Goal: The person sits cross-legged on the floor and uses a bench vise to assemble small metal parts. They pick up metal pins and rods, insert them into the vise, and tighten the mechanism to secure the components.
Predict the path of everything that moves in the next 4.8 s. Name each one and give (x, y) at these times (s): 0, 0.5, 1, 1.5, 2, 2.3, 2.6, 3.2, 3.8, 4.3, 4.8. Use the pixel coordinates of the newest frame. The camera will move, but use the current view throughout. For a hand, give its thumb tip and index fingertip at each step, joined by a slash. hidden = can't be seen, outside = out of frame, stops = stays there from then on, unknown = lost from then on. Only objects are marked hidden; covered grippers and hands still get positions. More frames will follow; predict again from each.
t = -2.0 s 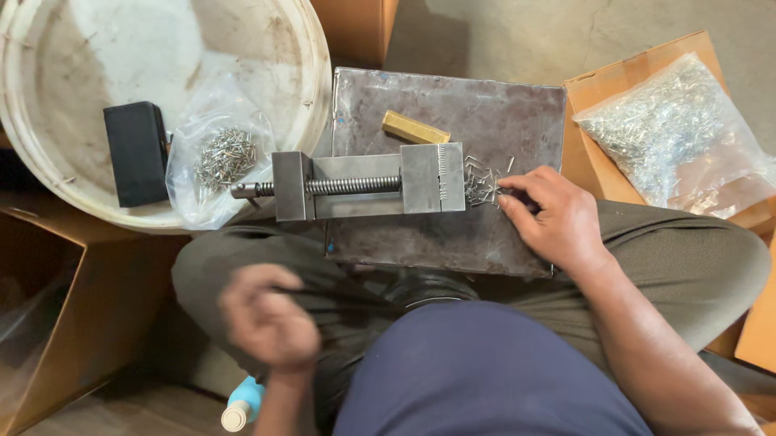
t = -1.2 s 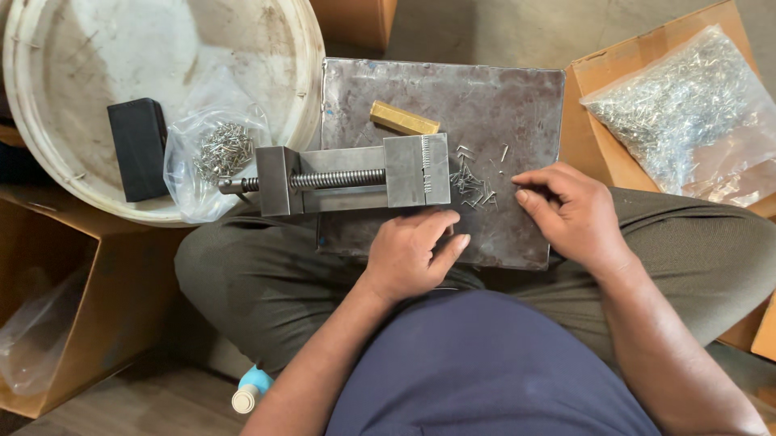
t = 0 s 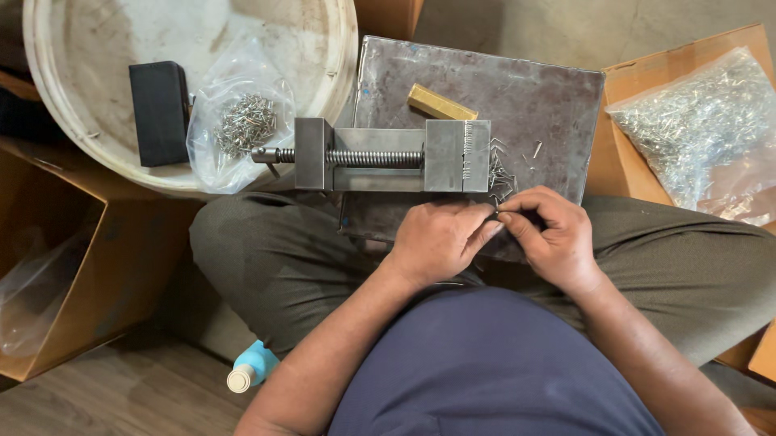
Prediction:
small bent metal pin: hidden hidden hidden (497, 202) (498, 207) (490, 221) (493, 220) (489, 185) (472, 188) hidden hidden
left hand: (500, 227)/(488, 219) (496, 230)/(482, 218) (474, 237)/(469, 237) (481, 239)/(474, 235) (505, 250)/(483, 216) (503, 246)/(491, 224) (495, 235)/(486, 229) (492, 243)/(484, 205) (490, 247)/(483, 205) (483, 245)/(478, 211) (489, 243)/(486, 209)
right hand: (506, 215)/(508, 207) (512, 208)/(513, 199) (515, 202)/(517, 187) (503, 206)/(502, 196) (510, 212)/(505, 205) (498, 222)/(495, 218) (504, 224)/(501, 217) (501, 188)/(505, 180) (483, 191)/(479, 179) (555, 164)/(558, 155) (529, 204)/(531, 202)

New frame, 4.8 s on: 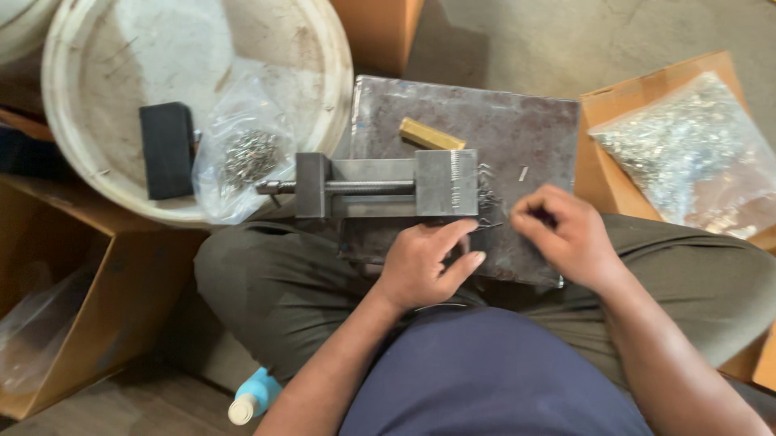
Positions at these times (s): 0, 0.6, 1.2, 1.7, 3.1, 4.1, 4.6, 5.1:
small bent metal pin: (512, 214) (484, 245) (464, 203) (463, 201) hidden hidden hidden hidden
small bent metal pin: (524, 174) (524, 174) (524, 174) (524, 174) (524, 174) (480, 232) (475, 242) (466, 184)
left hand: (480, 258)/(475, 226) (479, 254)/(473, 253) (476, 258)/(473, 234) (479, 259)/(474, 235) (474, 257)/(469, 237) (481, 256)/(476, 241) (474, 248)/(471, 244) (476, 255)/(471, 228)
right hand: (517, 220)/(519, 218) (494, 250)/(494, 242) (473, 203)/(476, 198) (472, 204)/(473, 195) (522, 167)/(523, 154) (488, 237)/(496, 226) (490, 245)/(489, 236) (478, 188)/(478, 179)

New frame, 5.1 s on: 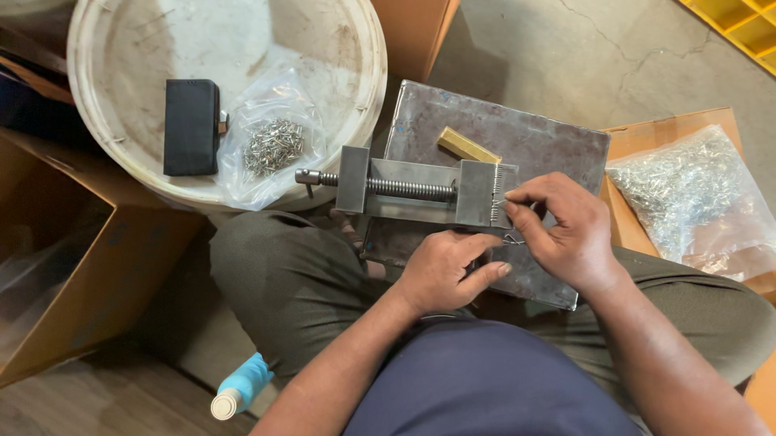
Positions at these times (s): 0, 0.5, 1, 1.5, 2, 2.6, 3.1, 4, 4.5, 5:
small bent metal pin: hidden hidden hidden hidden hidden (525, 238) (535, 235) (509, 264) (505, 260) (500, 199)
left hand: (504, 269)/(500, 243) (502, 269)/(498, 244) (486, 263)/(485, 257) (491, 268)/(490, 259) (487, 268)/(489, 259) (491, 269)/(490, 258) (495, 267)/(493, 258) (514, 275)/(504, 267) (502, 263)/(501, 258) (500, 267)/(493, 242)
right hand: (512, 205)/(515, 196) (509, 211)/(508, 196) (527, 244)/(527, 235) (518, 246)/(521, 237) (556, 238)/(553, 225) (529, 242)/(530, 239) (541, 240)/(543, 230) (516, 265)/(523, 260) (511, 268)/(514, 259) (516, 205)/(517, 196)

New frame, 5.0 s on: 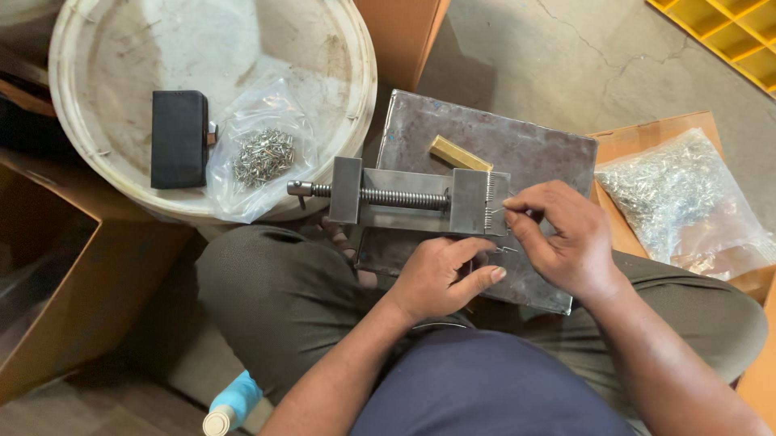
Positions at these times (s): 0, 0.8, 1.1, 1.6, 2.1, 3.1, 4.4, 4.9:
small bent metal pin: hidden hidden hidden hidden (500, 251) (508, 263) (505, 235) (493, 228)
left hand: (500, 276)/(492, 251) (505, 276)/(495, 254) (501, 275)/(494, 253) (487, 265)/(486, 260) (487, 264)/(486, 258) (508, 276)/(504, 261) (500, 263)/(495, 241) (499, 269)/(498, 241)
right hand: (515, 214)/(516, 205) (503, 214)/(501, 201) (546, 184)/(545, 172) (525, 252)/(527, 243) (503, 260)/(506, 245) (518, 261)/(509, 263) (515, 238)/(519, 230) (503, 236)/(503, 222)

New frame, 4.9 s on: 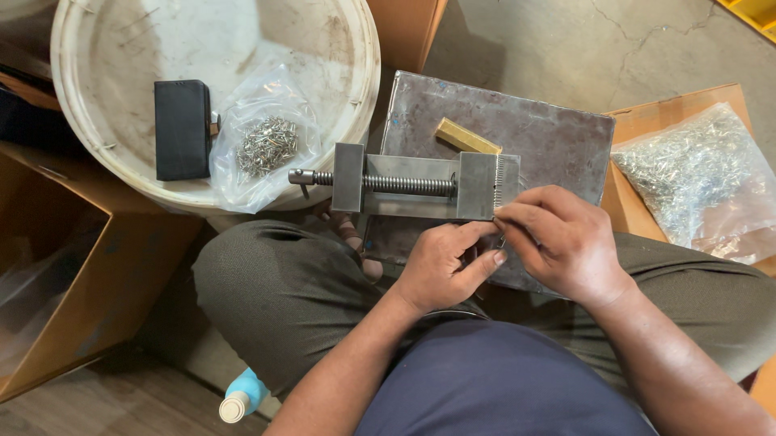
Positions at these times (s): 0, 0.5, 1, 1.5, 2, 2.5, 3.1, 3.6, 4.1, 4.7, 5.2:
small bent metal pin: hidden hidden hidden (506, 237) (511, 247) (507, 249) (503, 215) (504, 215) (498, 215) hidden hidden
left hand: (501, 257)/(501, 229) (496, 256)/(492, 247) (496, 255)/(493, 248) (499, 259)/(497, 246) (511, 253)/(502, 250) (505, 254)/(496, 258) (507, 266)/(505, 230) (507, 268)/(503, 231) (508, 266)/(506, 230) (493, 253)/(487, 249) (498, 258)/(489, 251)
right hand: (505, 223)/(505, 209) (536, 231)/(536, 221) (513, 249)/(513, 237) (513, 242)/(513, 234) (523, 242)/(517, 243) (516, 255)/(516, 247) (513, 218)/(521, 211) (515, 218)/(522, 211) (510, 219)/(513, 208) (510, 253)/(512, 245) (513, 252)/(514, 242)

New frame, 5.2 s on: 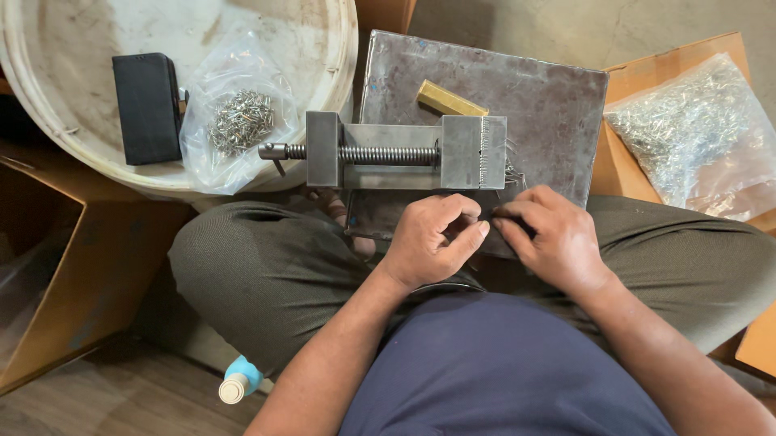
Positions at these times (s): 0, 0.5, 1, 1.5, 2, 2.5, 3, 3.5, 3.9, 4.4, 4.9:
small bent metal pin: (491, 217) (508, 221) (492, 226) (484, 189) (480, 185) (480, 185) (481, 182) (482, 175) (477, 182) (476, 184) hidden
left hand: (482, 227)/(473, 221) (492, 235)/(490, 208) (490, 234)/(488, 228) (487, 226)/(485, 200) stops
right hand: (499, 221)/(500, 211) (515, 224)/(511, 224) (502, 234)/(502, 223) (493, 193)/(497, 183) (488, 191)/(492, 179) (489, 187)/(495, 177) (489, 187)/(495, 177) (496, 177)/(500, 168) (485, 184)/(490, 174) (485, 187)/(485, 174) (541, 367)/(529, 344)

